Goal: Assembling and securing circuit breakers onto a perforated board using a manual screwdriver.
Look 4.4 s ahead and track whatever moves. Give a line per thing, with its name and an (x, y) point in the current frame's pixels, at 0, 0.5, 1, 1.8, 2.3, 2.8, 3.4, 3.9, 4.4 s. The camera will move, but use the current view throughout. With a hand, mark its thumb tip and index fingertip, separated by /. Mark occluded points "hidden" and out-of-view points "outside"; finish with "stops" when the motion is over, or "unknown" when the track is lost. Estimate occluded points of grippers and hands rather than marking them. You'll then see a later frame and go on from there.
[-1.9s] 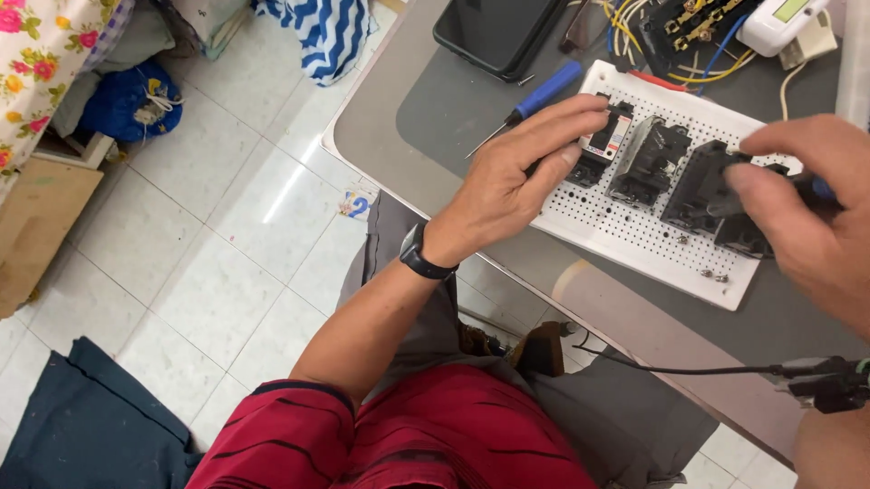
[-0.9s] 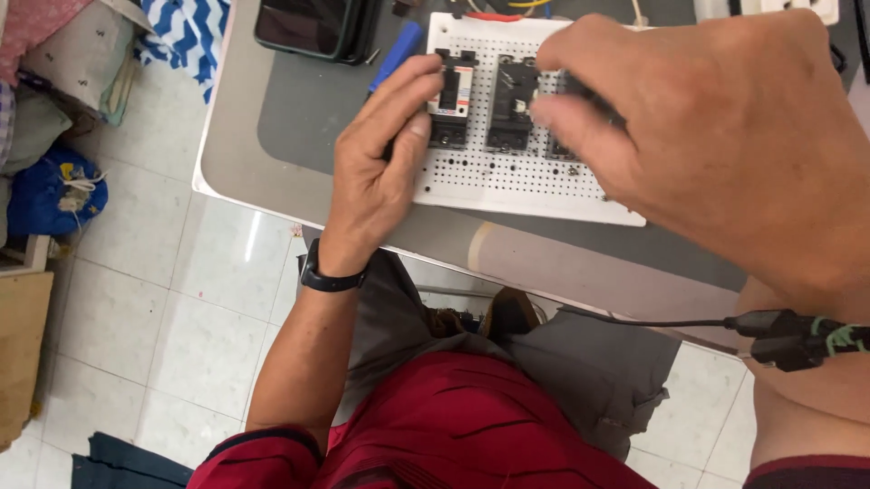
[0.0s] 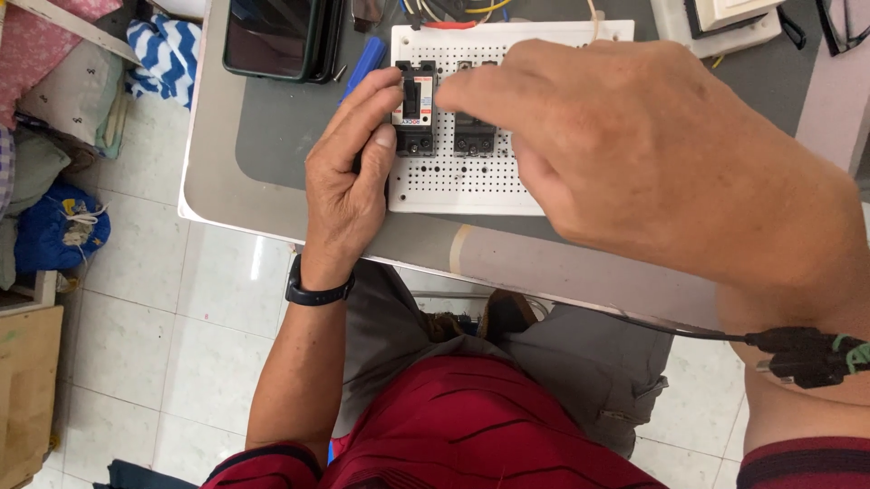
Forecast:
left hand: (386, 128)/(401, 89) (387, 129)/(402, 90) (387, 130)/(399, 90) (385, 129)/(398, 90) (384, 130)/(395, 90) (383, 134)/(392, 94) (382, 135)/(390, 91) (382, 134)/(394, 93) (372, 135)/(376, 96)
right hand: (525, 125)/(468, 106) (505, 124)/(503, 92) (521, 96)/(537, 79) (525, 104)/(519, 82) (532, 137)/(475, 103) (510, 120)/(500, 71) (520, 124)/(493, 75) (512, 103)/(511, 57) (526, 117)/(493, 68)

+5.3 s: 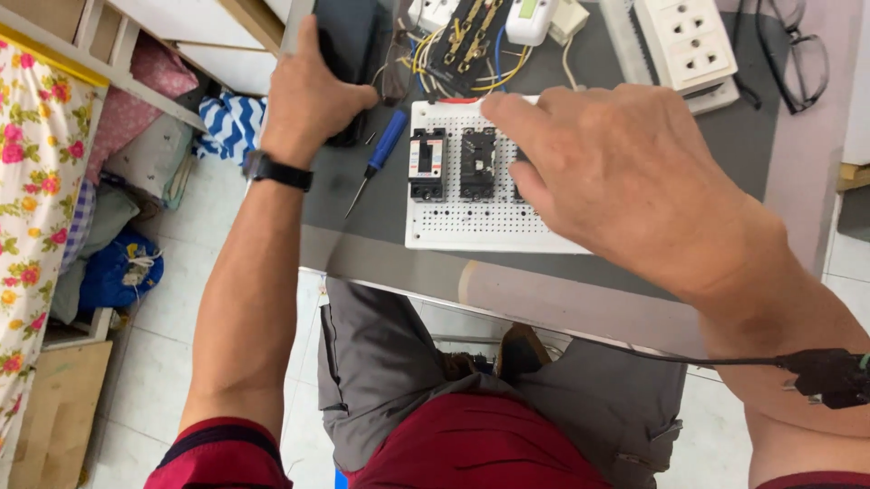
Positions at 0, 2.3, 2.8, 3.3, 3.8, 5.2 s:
black smartphone in a case: (348, 54) hidden hidden hidden (342, 38) (320, 89)
right hand: (525, 153)/(521, 134) (559, 170)/(509, 182) (553, 146)/(545, 167) (550, 160)/(519, 171) (524, 148)/(548, 162) (512, 148)/(528, 141)

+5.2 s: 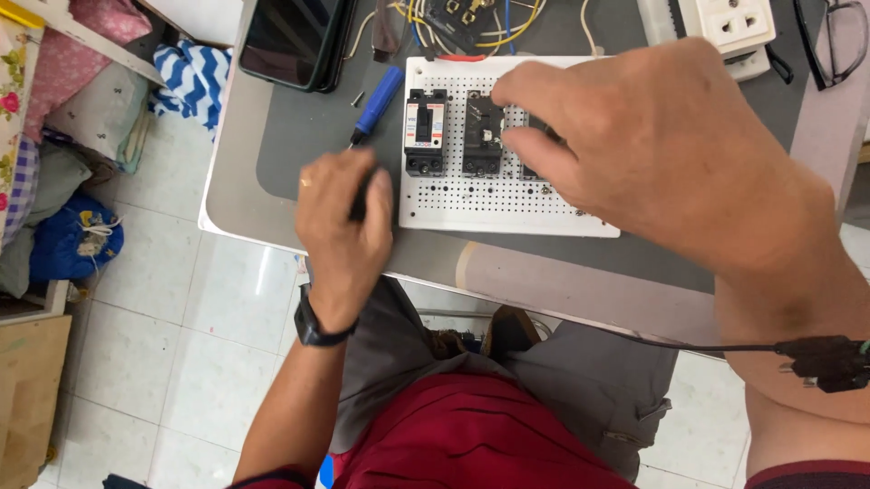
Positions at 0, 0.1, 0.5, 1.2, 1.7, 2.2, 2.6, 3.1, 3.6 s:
left hand: (377, 172)/(374, 158) (397, 192)/(388, 174) (407, 191)/(401, 178) (425, 202)/(408, 189) (418, 197)/(408, 186) stops
right hand: (520, 126)/(539, 118) (529, 122)/(524, 113) (545, 128)/(511, 111) (541, 137)/(493, 96) (515, 115)/(524, 109) (512, 127)/(474, 128) (524, 127)/(481, 133) (543, 129)/(487, 117) (522, 130)/(505, 114)

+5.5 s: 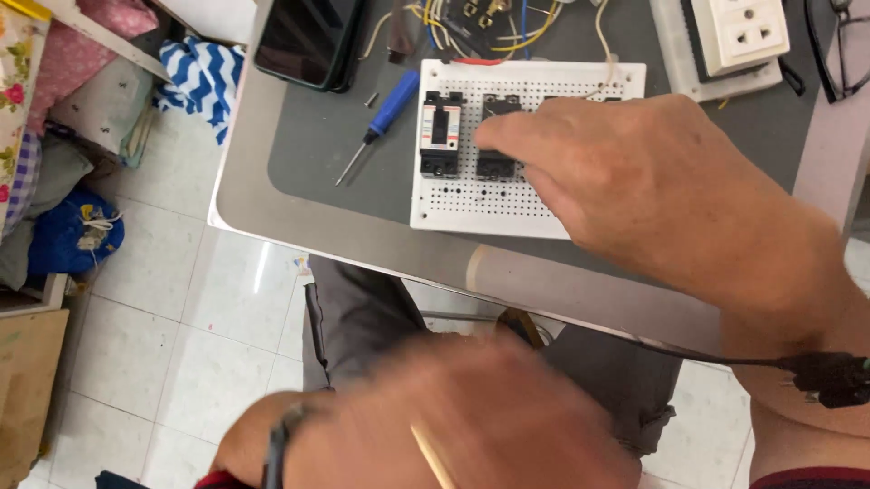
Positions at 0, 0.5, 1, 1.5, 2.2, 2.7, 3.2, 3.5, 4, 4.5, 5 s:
right hand: (550, 151)/(515, 138) (545, 126)/(586, 146) (583, 157)/(531, 133) (563, 161)/(521, 152) (557, 156)/(514, 130) (541, 147)/(560, 124) (569, 152)/(522, 109) (564, 154)/(525, 114) (563, 145)/(565, 147) (545, 147)/(542, 127) (629, 144)/(614, 129)

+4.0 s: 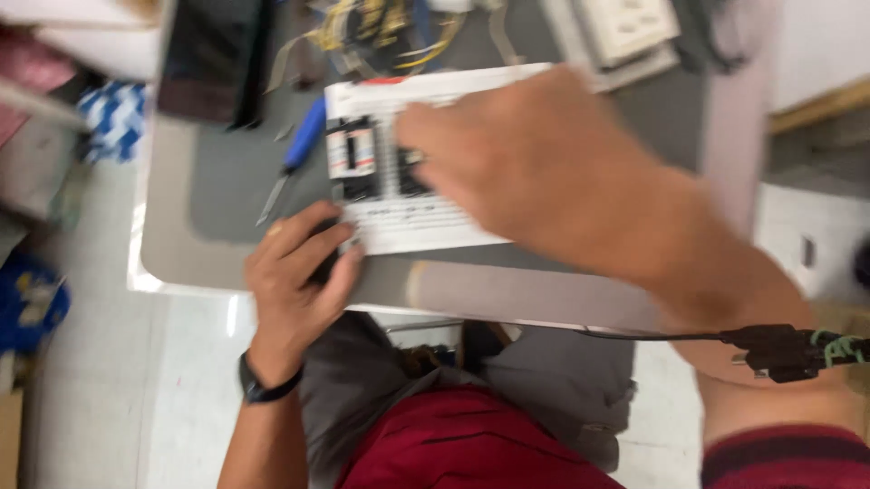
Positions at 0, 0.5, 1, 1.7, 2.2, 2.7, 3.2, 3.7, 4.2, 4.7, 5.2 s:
dark screwdriver with blue cap: hidden hidden (528, 161) (508, 173) (496, 174) (493, 214) (497, 159) (497, 170) (494, 184) (492, 180) (481, 198)
left hand: (354, 241)/(350, 235) (343, 244)/(344, 240) (336, 247)/(336, 241) (335, 246)/(336, 240) (334, 248)/(334, 241) stops
right hand: (438, 153)/(438, 156) (423, 158)/(412, 140) (503, 141)/(484, 131) (477, 163)/(459, 139) (458, 171)/(441, 166) (428, 175)/(413, 181) (471, 160)/(463, 137) (461, 172)/(468, 152) (483, 179)/(453, 159) (456, 191)/(455, 156) (485, 207)/(437, 157)

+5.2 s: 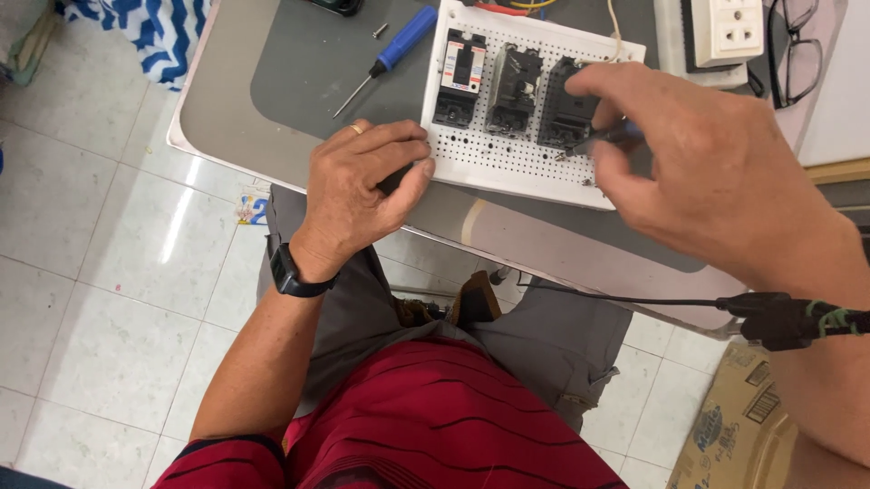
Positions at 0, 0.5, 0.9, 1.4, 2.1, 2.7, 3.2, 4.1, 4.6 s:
dark screwdriver with blue cap: (609, 134) (635, 128) (633, 126) (633, 137) (644, 123) (620, 131) (637, 126) (624, 135) (626, 137)
right hand: (608, 146)/(582, 83) (594, 126)/(605, 82) (608, 125)/(607, 70) (649, 145)/(607, 82) (601, 119)/(613, 72) (615, 137)/(591, 74) (613, 129)/(603, 71) (640, 135)/(597, 79) (613, 136)/(590, 84)

